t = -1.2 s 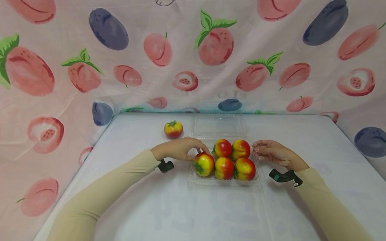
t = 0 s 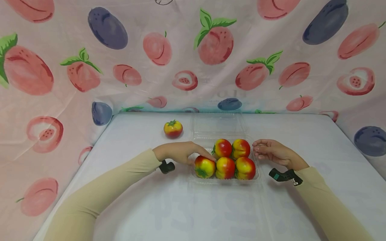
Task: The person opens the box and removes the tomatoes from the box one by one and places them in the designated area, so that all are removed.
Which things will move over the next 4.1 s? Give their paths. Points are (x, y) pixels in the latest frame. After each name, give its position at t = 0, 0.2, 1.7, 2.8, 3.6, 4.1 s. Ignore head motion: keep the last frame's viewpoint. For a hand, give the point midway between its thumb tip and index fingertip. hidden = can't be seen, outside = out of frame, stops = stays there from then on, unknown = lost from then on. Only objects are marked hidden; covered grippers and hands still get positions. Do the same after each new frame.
red and yellow tomato: (204, 167) (204, 167) (205, 166) (203, 161) (201, 154) (200, 150)

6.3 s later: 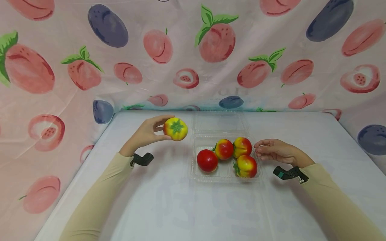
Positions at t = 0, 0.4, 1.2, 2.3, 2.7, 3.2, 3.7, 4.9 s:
red and yellow tomato: (176, 129) (166, 125) (154, 122) (153, 126) stops
left hand: (174, 128) (166, 124) (154, 120) (152, 124) stops

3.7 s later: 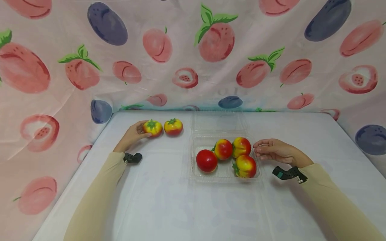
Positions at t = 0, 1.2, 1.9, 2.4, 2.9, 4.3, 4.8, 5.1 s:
left hand: (151, 128) (149, 126) (145, 120) (147, 118) (155, 119) (187, 133) (199, 142) (202, 143)

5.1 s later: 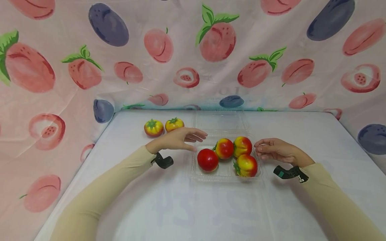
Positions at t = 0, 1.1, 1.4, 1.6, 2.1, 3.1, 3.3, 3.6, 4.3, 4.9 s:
left hand: (203, 143) (210, 151) (209, 153) (209, 153) (210, 156) (212, 156) (211, 157) (211, 159) stops

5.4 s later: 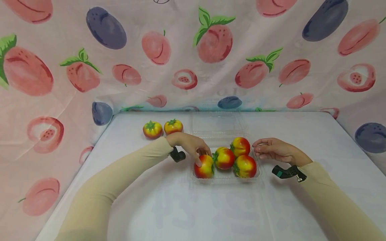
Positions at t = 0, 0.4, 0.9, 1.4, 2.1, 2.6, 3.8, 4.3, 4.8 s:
red and yellow tomato: (204, 167) (204, 167) (204, 168) (204, 167) (204, 168) (205, 167) (196, 139) (188, 128) (171, 118)
left hand: (207, 162) (206, 163) (206, 164) (207, 165) (206, 165) (207, 165) (195, 138) (187, 128) (169, 118)

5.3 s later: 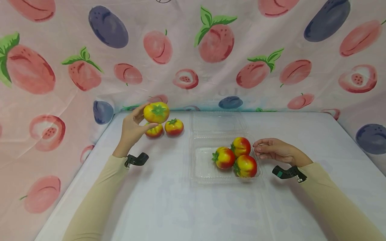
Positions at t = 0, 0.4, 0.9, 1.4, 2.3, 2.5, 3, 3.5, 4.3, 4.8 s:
red and yellow tomato: (156, 112) (146, 113) (133, 115) (129, 122) (131, 130) stops
left hand: (155, 113) (145, 114) (133, 116) (129, 122) (129, 130) (130, 131) stops

